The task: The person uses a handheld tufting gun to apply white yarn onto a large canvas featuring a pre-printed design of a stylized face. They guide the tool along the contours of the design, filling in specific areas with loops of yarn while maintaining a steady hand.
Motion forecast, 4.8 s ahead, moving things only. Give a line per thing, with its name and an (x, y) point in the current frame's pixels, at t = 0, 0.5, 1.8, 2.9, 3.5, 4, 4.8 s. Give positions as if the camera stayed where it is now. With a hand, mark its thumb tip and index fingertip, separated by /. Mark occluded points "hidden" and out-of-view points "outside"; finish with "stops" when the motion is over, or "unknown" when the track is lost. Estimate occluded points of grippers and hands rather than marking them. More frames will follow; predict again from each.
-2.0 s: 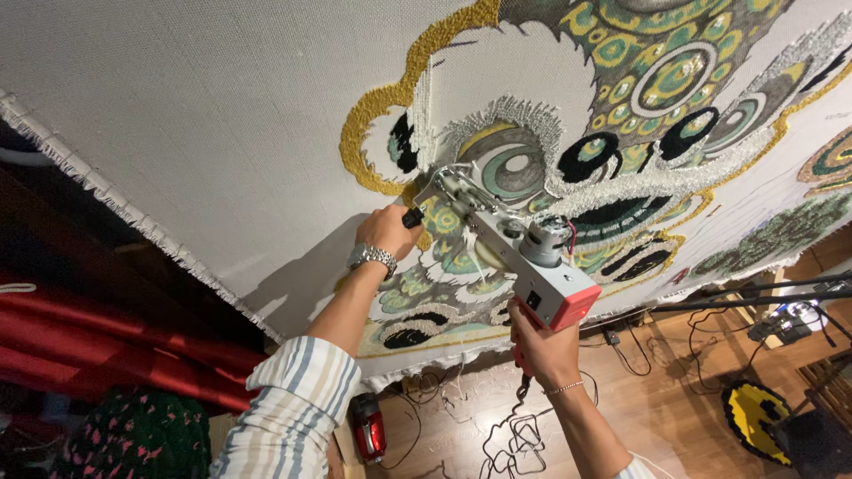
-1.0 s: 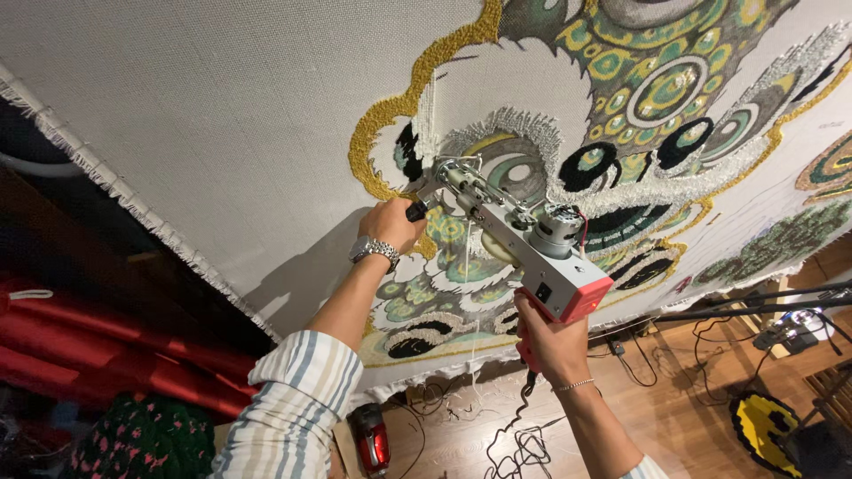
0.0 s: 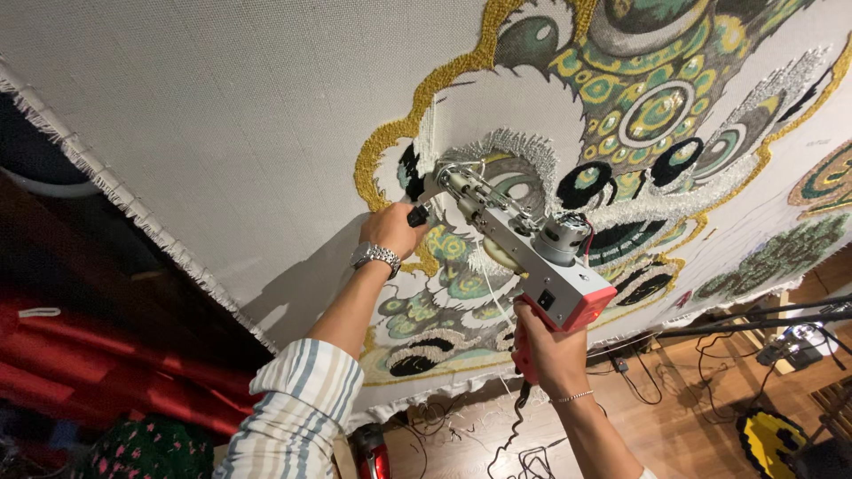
red and silver tufting gun: (535, 257) (536, 258) (540, 254) (558, 253) (572, 255) (629, 267) (682, 292)
white yarn strand: (493, 290) (500, 289) (507, 274) (521, 277) (554, 304) (578, 324) (598, 350)
left hand: (428, 229)/(418, 228) (429, 223)/(419, 221) (429, 224)/(418, 218) (439, 216)/(431, 211) (456, 214)/(446, 209) (537, 246)/(526, 223) (590, 285)/(591, 290)
right hand: (520, 307)/(523, 309) (519, 306)/(521, 309) (529, 302)/(512, 303) (543, 290)/(531, 296) (559, 291)/(542, 290) (638, 337)/(606, 322) (712, 369)/(712, 365)

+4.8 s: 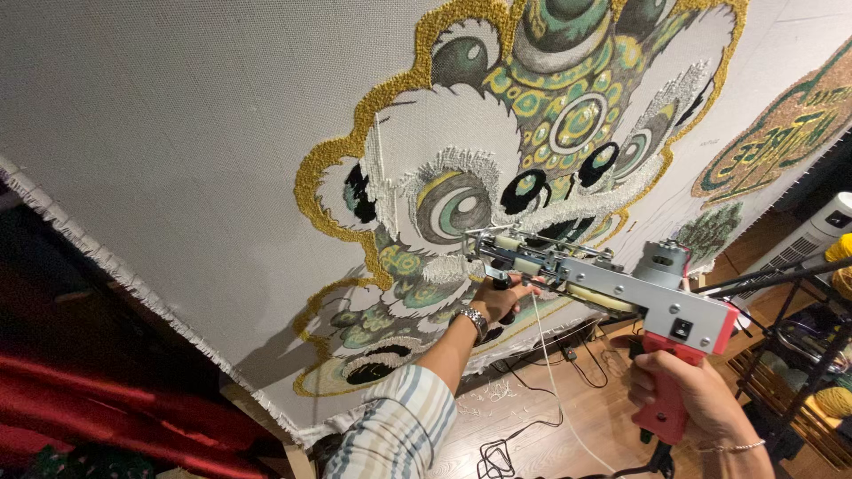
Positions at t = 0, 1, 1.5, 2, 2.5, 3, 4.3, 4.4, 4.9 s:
red and silver tufting gun: (615, 286) (607, 237) (469, 225) (467, 285) (452, 292) (522, 280) (567, 297) stops
white yarn strand: (546, 349) (541, 334) (598, 378) (625, 372) (575, 476) (573, 478) (444, 369) stops
left hand: (535, 286)/(537, 291) (506, 257)/(514, 258) (402, 250)/(407, 253) (401, 297)/(408, 306) (385, 299)/(387, 304) (432, 282)/(432, 283) (464, 301)/(453, 311) (465, 301)/(456, 305) (464, 313)/(458, 318)
right hand: (645, 357)/(645, 353) (558, 371)/(560, 381) (775, 423)/(757, 434) (760, 159)/(726, 153) (623, 262)/(619, 245) (567, 323)/(539, 320) (583, 347)/(561, 350) stops

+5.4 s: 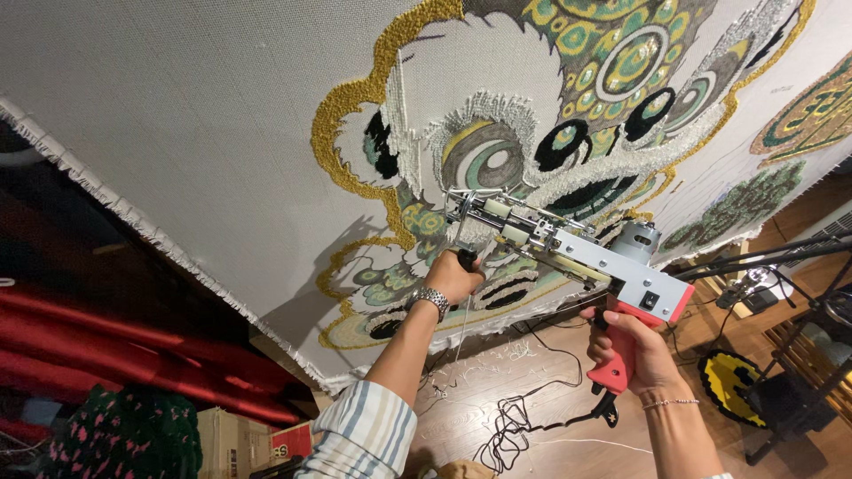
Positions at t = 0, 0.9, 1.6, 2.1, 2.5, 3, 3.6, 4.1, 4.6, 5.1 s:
red and silver tufting gun: (594, 262) (551, 256) (545, 253) (547, 254) (546, 254) (550, 256) (545, 252) (537, 246) (505, 247) (495, 252)
white yarn strand: (466, 326) (451, 315) (454, 312) (452, 314) (451, 314) (452, 314) (446, 315) (446, 307) (437, 301) (443, 296)
left hand: (480, 277)/(474, 275) (470, 258)/(451, 264) (464, 254)/(447, 263) (465, 254)/(446, 265) (464, 254)/(446, 264) (465, 257)/(448, 266) (462, 254)/(445, 262) (455, 248)/(441, 259) (412, 236)/(397, 237) (389, 225)/(385, 223)
right hand: (608, 313)/(586, 316) (558, 308)/(550, 307) (551, 303)/(539, 305) (553, 303)/(543, 304) (554, 304)/(546, 302) (557, 305)/(546, 306) (554, 301)/(547, 301) (543, 295)/(534, 297) (499, 298)/(506, 291) (483, 302)/(486, 305)

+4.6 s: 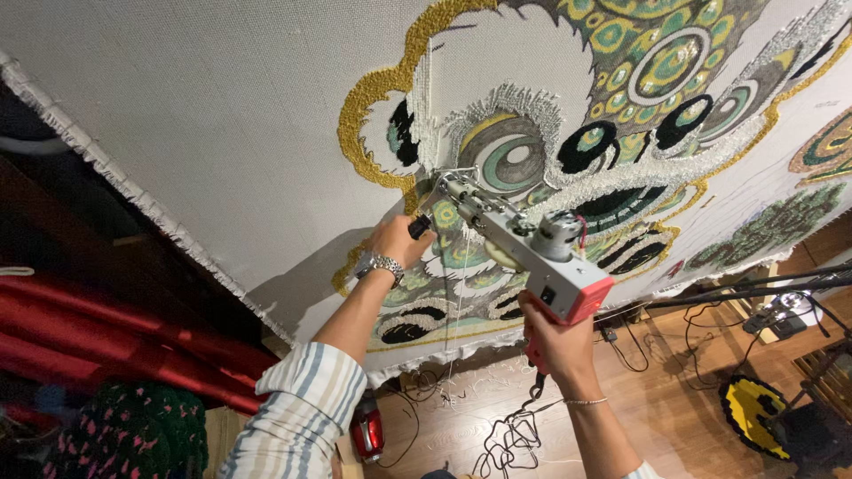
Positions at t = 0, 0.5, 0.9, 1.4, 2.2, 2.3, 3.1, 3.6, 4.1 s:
red and silver tufting gun: (530, 253) (520, 257) (519, 254) (524, 244) (526, 241) (526, 240) (515, 245) (513, 242) (517, 234)
white yarn strand: (458, 303) (464, 299) (465, 298) (468, 297) (477, 285) (474, 284) (462, 285) (466, 281) (479, 272)
left hand: (435, 237)/(420, 237) (413, 225)/(408, 223) (414, 221)/(407, 221) (414, 214)/(407, 216) (412, 207)/(407, 206) (412, 206)/(407, 205) (409, 209)/(404, 204) (410, 208)/(403, 205) (410, 198)/(402, 196)
right hand: (524, 304)/(530, 298) (506, 307)/(508, 311) (506, 306)/(509, 311) (510, 299)/(512, 306) (512, 292)/(514, 299) (512, 292)/(515, 301) (507, 301)/(506, 300) (506, 296)/(512, 292) (507, 288)/(513, 299)

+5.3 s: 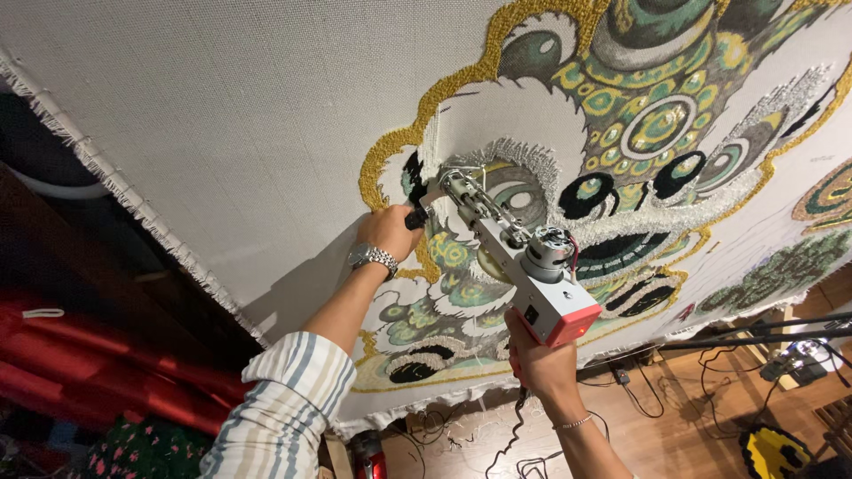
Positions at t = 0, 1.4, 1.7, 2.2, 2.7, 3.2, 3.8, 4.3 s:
red and silver tufting gun: (523, 265) (618, 291) (588, 297) (573, 300) (582, 314) (595, 318) (616, 313) (624, 324)
white yarn strand: (473, 299) (503, 342) (489, 349) (465, 355) (476, 366) (480, 365) (502, 380) (510, 393)
left hand: (421, 232)/(414, 225) (527, 272)/(525, 276) (502, 283)/(505, 290) (490, 301)/(489, 308) (495, 313)/(496, 316) (499, 311)/(498, 319) (514, 321)/(507, 327) (526, 332)/(522, 333)
right hand: (510, 314)/(513, 333) (625, 351)/(616, 329) (592, 353)/(580, 337) (578, 353)/(565, 341) (589, 365)/(586, 363) (608, 370)/(583, 361) (642, 369)/(609, 360) (646, 376)/(616, 373)

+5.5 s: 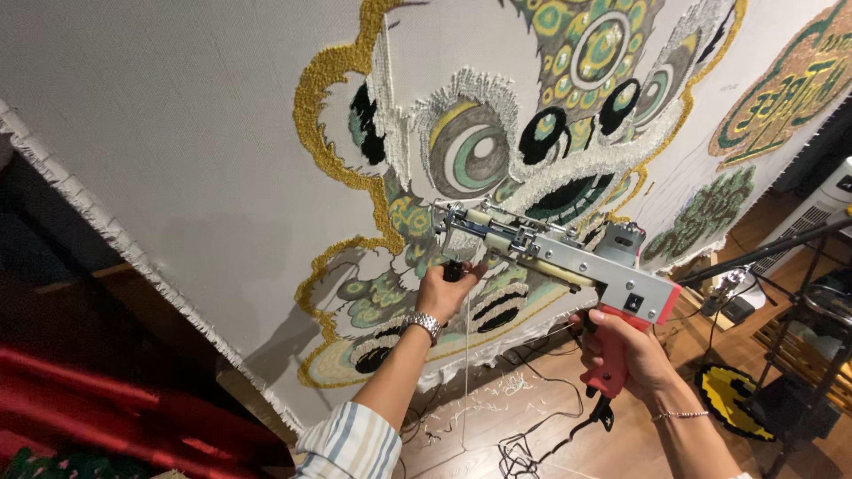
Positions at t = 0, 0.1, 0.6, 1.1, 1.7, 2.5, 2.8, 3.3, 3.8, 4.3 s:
red and silver tufting gun: (582, 265) (577, 260) (567, 255) (563, 260) (552, 243) (525, 231) (503, 223) (503, 219) (507, 209) (508, 204)
white yarn strand: (467, 339) (463, 338) (447, 328) (450, 333) (441, 321) (440, 310) (442, 296) (454, 287) (475, 282) (477, 286)
left hand: (479, 273)/(471, 280) (474, 272)/(468, 277) (469, 264)/(460, 272) (469, 260)/(459, 274) (458, 241)/(452, 253) (441, 232)/(430, 243) (408, 219)/(393, 232) (401, 208)/(395, 212) (402, 201)/(393, 205) (401, 195)/(392, 196)
right hand: (595, 317)/(575, 323) (592, 312)/(573, 318) (578, 307)/(570, 313) (571, 313)/(558, 314) (559, 295)/(546, 296) (521, 277)/(518, 276) (499, 269)/(504, 276) (495, 264)/(499, 270) (496, 257)/(500, 265) (496, 253)/(498, 252)

